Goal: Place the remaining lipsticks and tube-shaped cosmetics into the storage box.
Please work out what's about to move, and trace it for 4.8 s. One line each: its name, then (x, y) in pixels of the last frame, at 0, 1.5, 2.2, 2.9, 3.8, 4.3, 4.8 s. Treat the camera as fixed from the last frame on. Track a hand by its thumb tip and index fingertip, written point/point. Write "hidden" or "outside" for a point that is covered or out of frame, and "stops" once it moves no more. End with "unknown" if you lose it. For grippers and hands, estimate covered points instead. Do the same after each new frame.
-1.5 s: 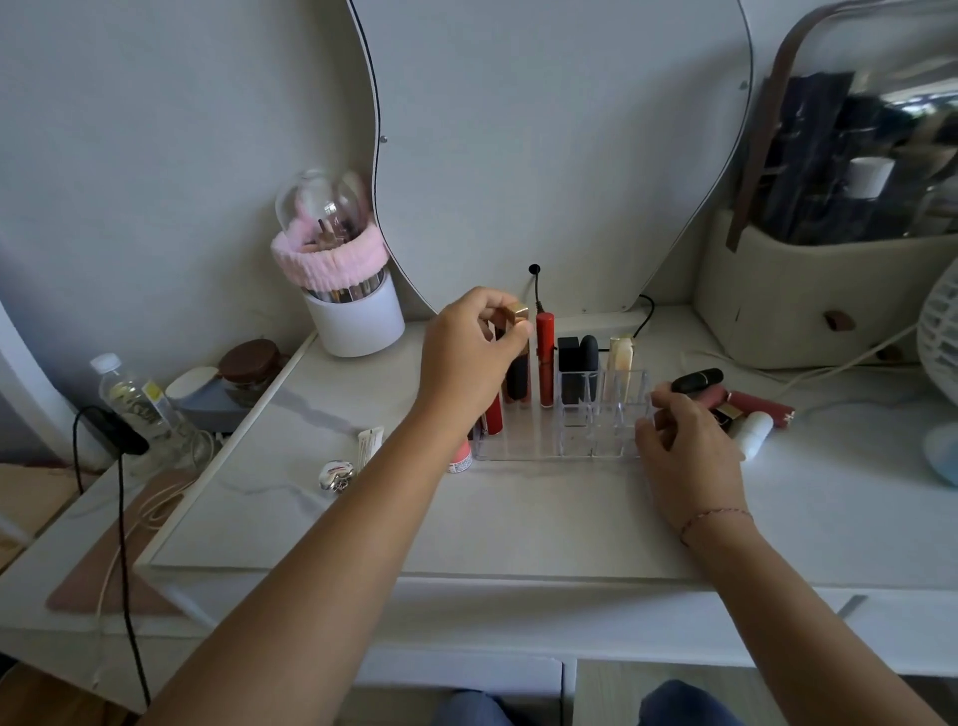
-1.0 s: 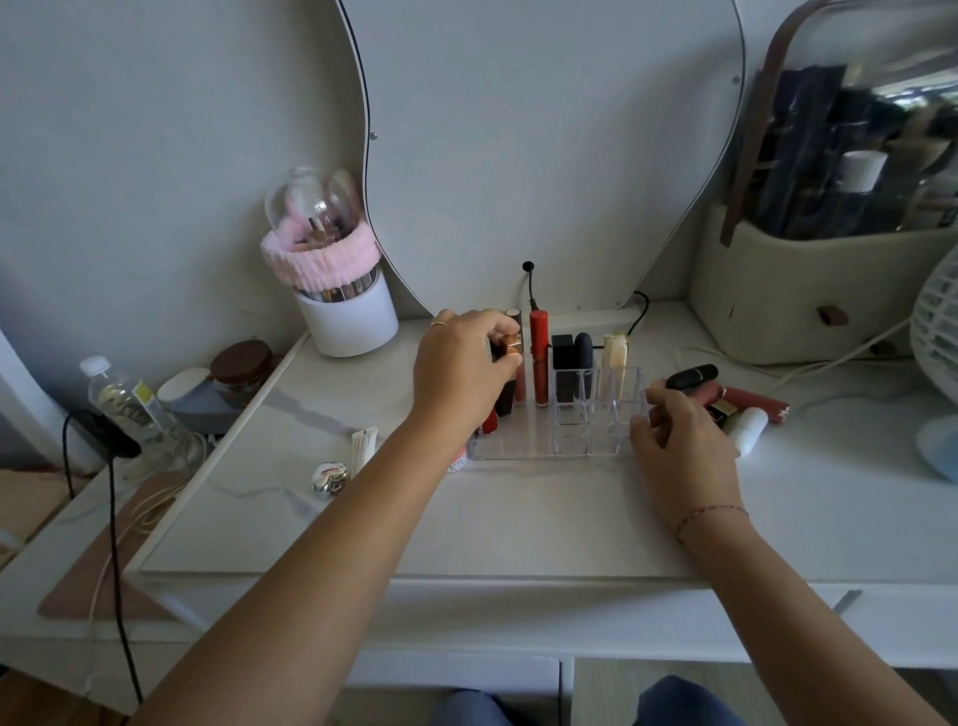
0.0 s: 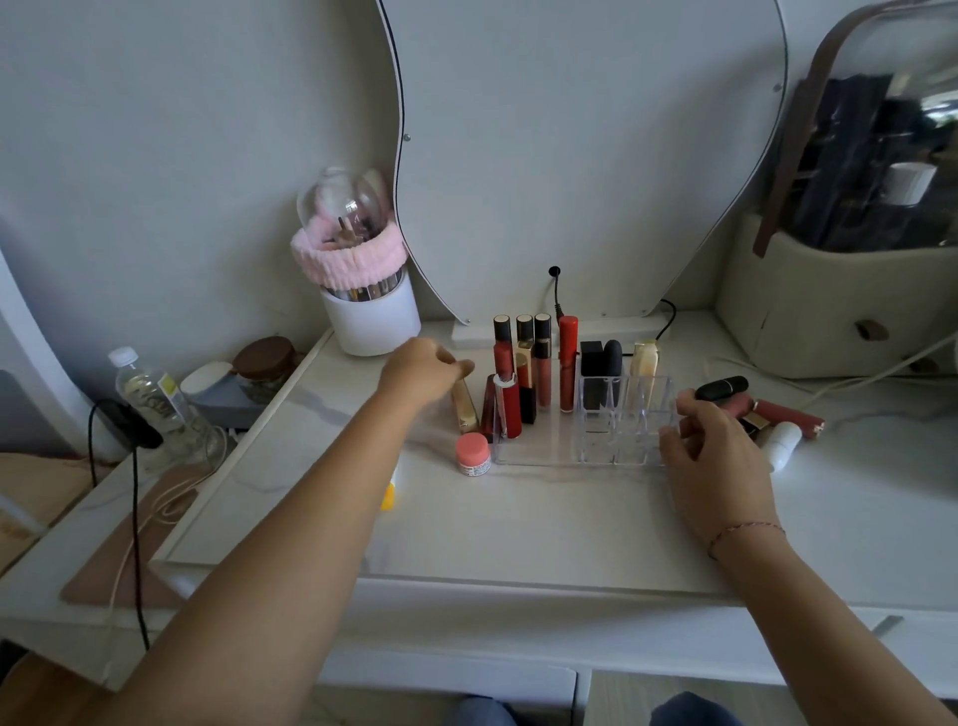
dark red lip gloss tube: (488, 407) (464, 394) (566, 337) (559, 382) stops
gold lipstick with red end: (464, 406) (464, 406) (464, 406) (464, 406) (442, 434) (477, 347) (557, 394)
left hand: (474, 361)/(460, 370) (475, 368)/(467, 367) (565, 313)/(564, 292) (569, 357)/(563, 331) (467, 399)/(444, 399) (477, 312)/(467, 295) (560, 382)/(547, 358)

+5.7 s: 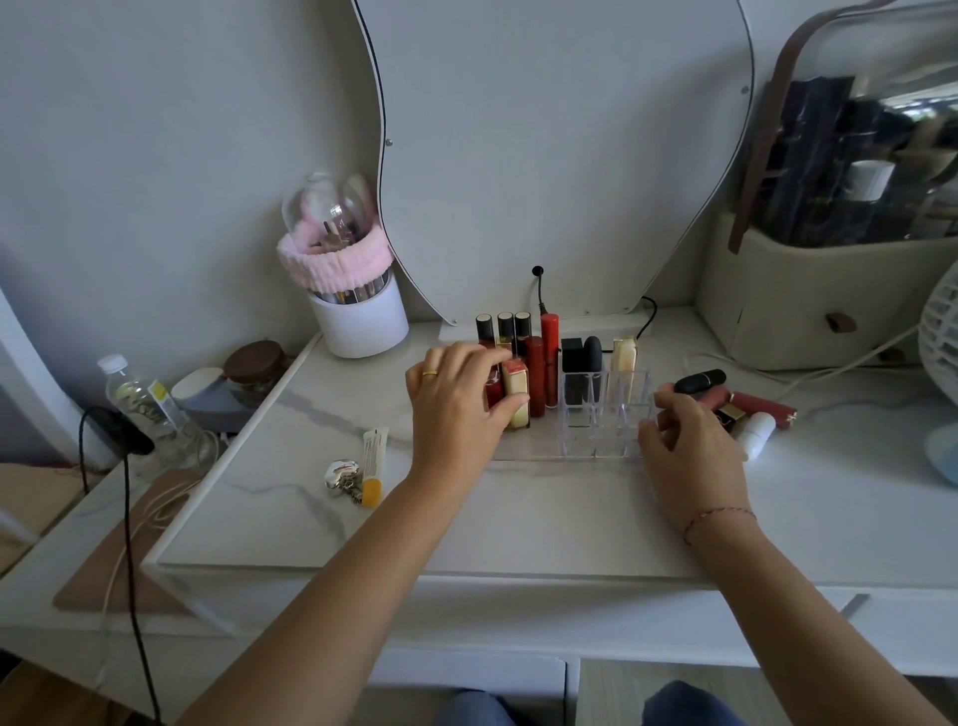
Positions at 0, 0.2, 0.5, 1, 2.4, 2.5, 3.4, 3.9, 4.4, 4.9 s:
white tube with yellow cap: (373, 466) (373, 478) (373, 494) (389, 410) (552, 380) stops
shiny silver ornate lipstick: (343, 477) (343, 477) (343, 477) (343, 477) (343, 477) (343, 477) (342, 468) (466, 370) (494, 404) (501, 430)
left hand: (525, 394)/(505, 359) (436, 379)/(416, 373) (398, 427)/(379, 420) (404, 361)/(400, 354) (558, 359)/(547, 341) (559, 359)/(547, 339) (367, 456)/(363, 448) (495, 366)/(481, 338) (510, 411)/(495, 385) (523, 430)/(508, 414)

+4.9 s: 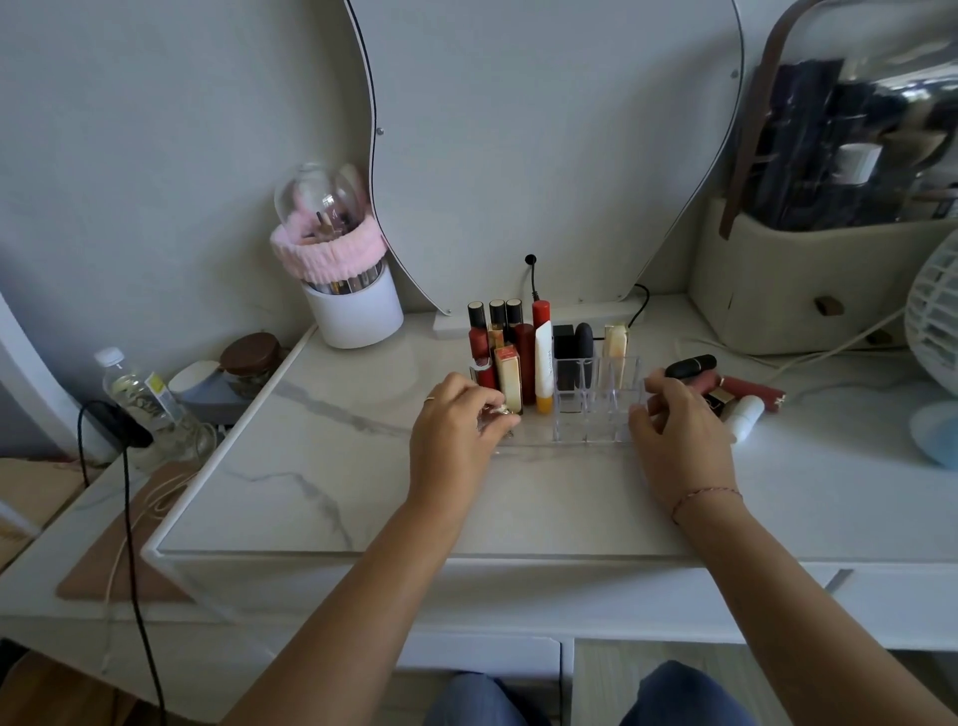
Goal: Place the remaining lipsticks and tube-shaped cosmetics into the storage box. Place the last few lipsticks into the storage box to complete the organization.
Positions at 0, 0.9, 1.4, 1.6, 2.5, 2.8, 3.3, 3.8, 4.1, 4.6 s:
small jar with pink lid: hidden (449, 428) (523, 403) (528, 406) (536, 415) stops
white rounded lipstick: (744, 416) (744, 416) (744, 416) (744, 416) (744, 416) (744, 416) (744, 416) (749, 414) (745, 409) (742, 385)
left hand: (515, 415)/(500, 400) (465, 438)/(454, 411) (545, 408)/(520, 379) (546, 411)/(528, 392) (522, 407)/(487, 377) (527, 370)/(504, 355) (534, 333)/(524, 332) (538, 336)/(516, 323) (526, 390)/(470, 347) (537, 437)/(505, 373)
right hand: (638, 404)/(643, 380) (638, 403)/(642, 379) (638, 404)/(643, 380) (637, 403)/(642, 379) (665, 399)/(658, 374) (734, 411)/(726, 383) (747, 412)/(736, 380) (749, 403)/(758, 390) (737, 402)/(758, 386) (732, 380)/(725, 380)

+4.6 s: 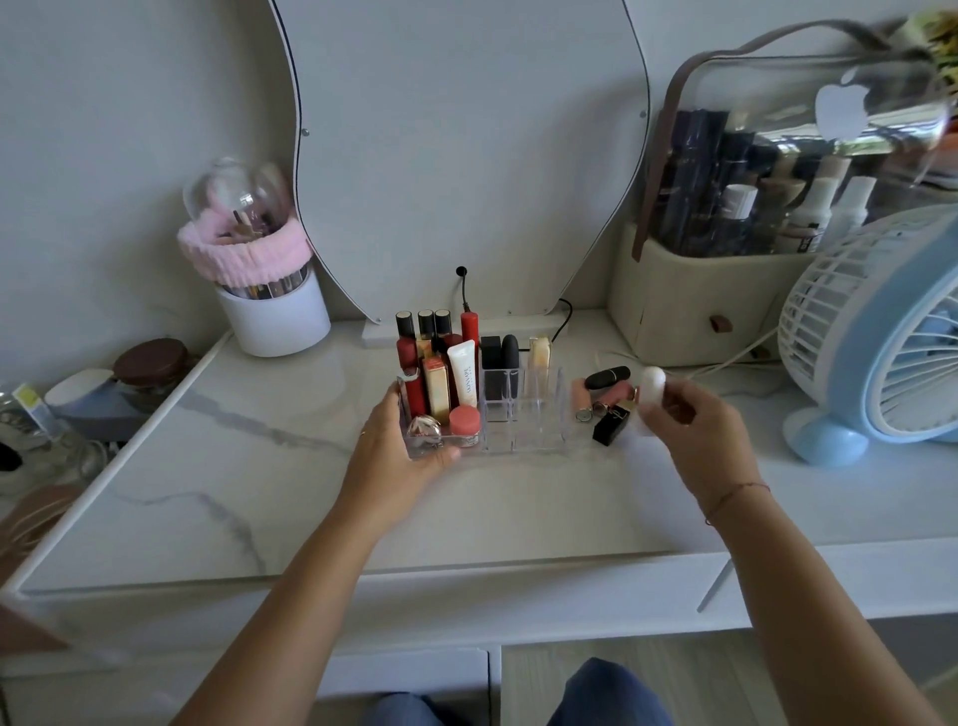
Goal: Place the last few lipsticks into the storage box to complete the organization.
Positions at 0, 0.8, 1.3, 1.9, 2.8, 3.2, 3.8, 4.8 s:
white rounded lipstick: (650, 394) (494, 370) (495, 383) stops
black square lipstick with gold band: (611, 425) (611, 425) (611, 425) (603, 433) (552, 355) (521, 372) (524, 380) (524, 380)
rose pink lip tint tube: (614, 395) (614, 395) (614, 395) (614, 395) hidden hidden hidden (586, 398)
right hand: (642, 390)/(636, 389) (496, 358)/(500, 342) (507, 366)/(513, 342) (596, 447)/(604, 404) (543, 358)/(550, 339) (518, 371)/(518, 352) (562, 363)/(565, 343) (588, 412)/(578, 389)

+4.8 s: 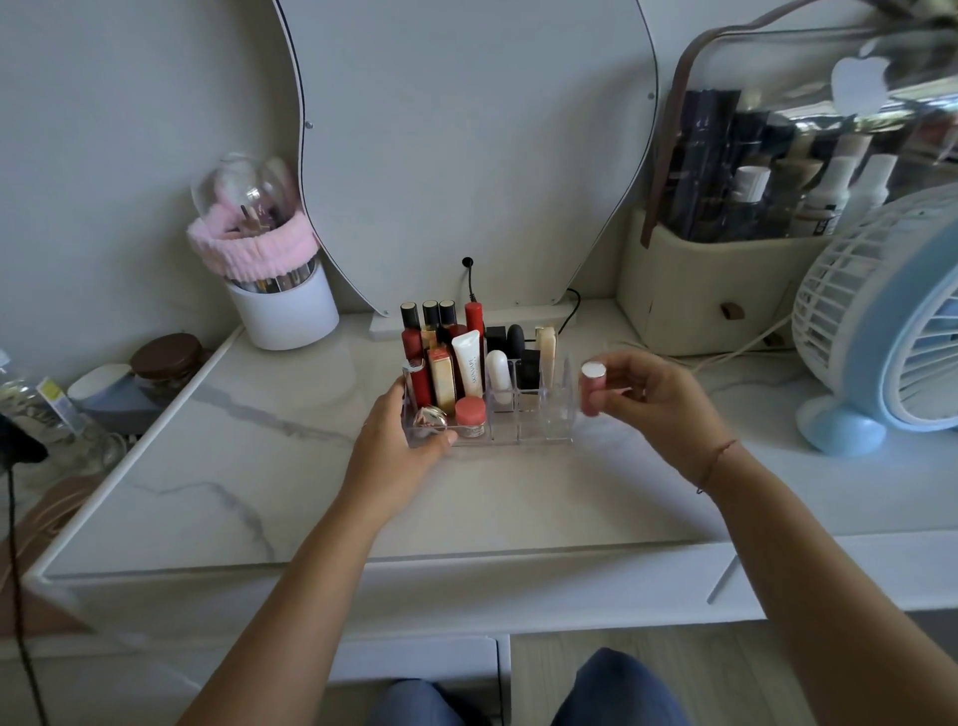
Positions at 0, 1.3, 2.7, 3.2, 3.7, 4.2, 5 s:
rose pink lip tint tube: (593, 388) (505, 410) stops
rose pink lip tint tube: hidden hidden (625, 413) (633, 408) (637, 402) (568, 384) (534, 408)
right hand: (594, 401)/(584, 379) (558, 374)/(564, 352) (627, 420)/(625, 402) (634, 405)/(634, 392) (637, 386)/(638, 388) (571, 370)/(579, 354) (540, 403)/(542, 375)

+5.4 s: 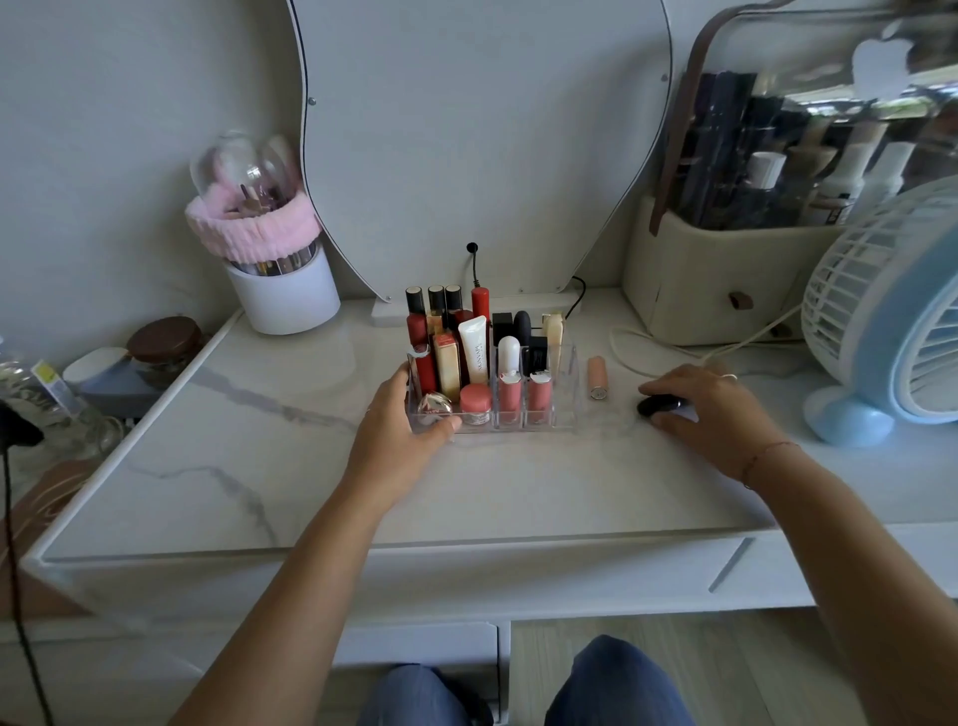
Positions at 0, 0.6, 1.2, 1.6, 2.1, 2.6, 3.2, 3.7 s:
black bullet-shaped lipstick: (662, 404) (577, 335) (564, 355) stops
peach lip tint tube: (597, 377) (597, 377) (597, 377) (594, 380) (619, 380) (568, 373) (567, 398) (571, 393)
right hand: (655, 416)/(642, 392) (583, 321)/(581, 305) (583, 328)/(581, 325) (583, 360)/(601, 351) (610, 360)/(606, 351) (571, 360)/(573, 339) (563, 393)/(570, 367) (560, 413)/(566, 369)

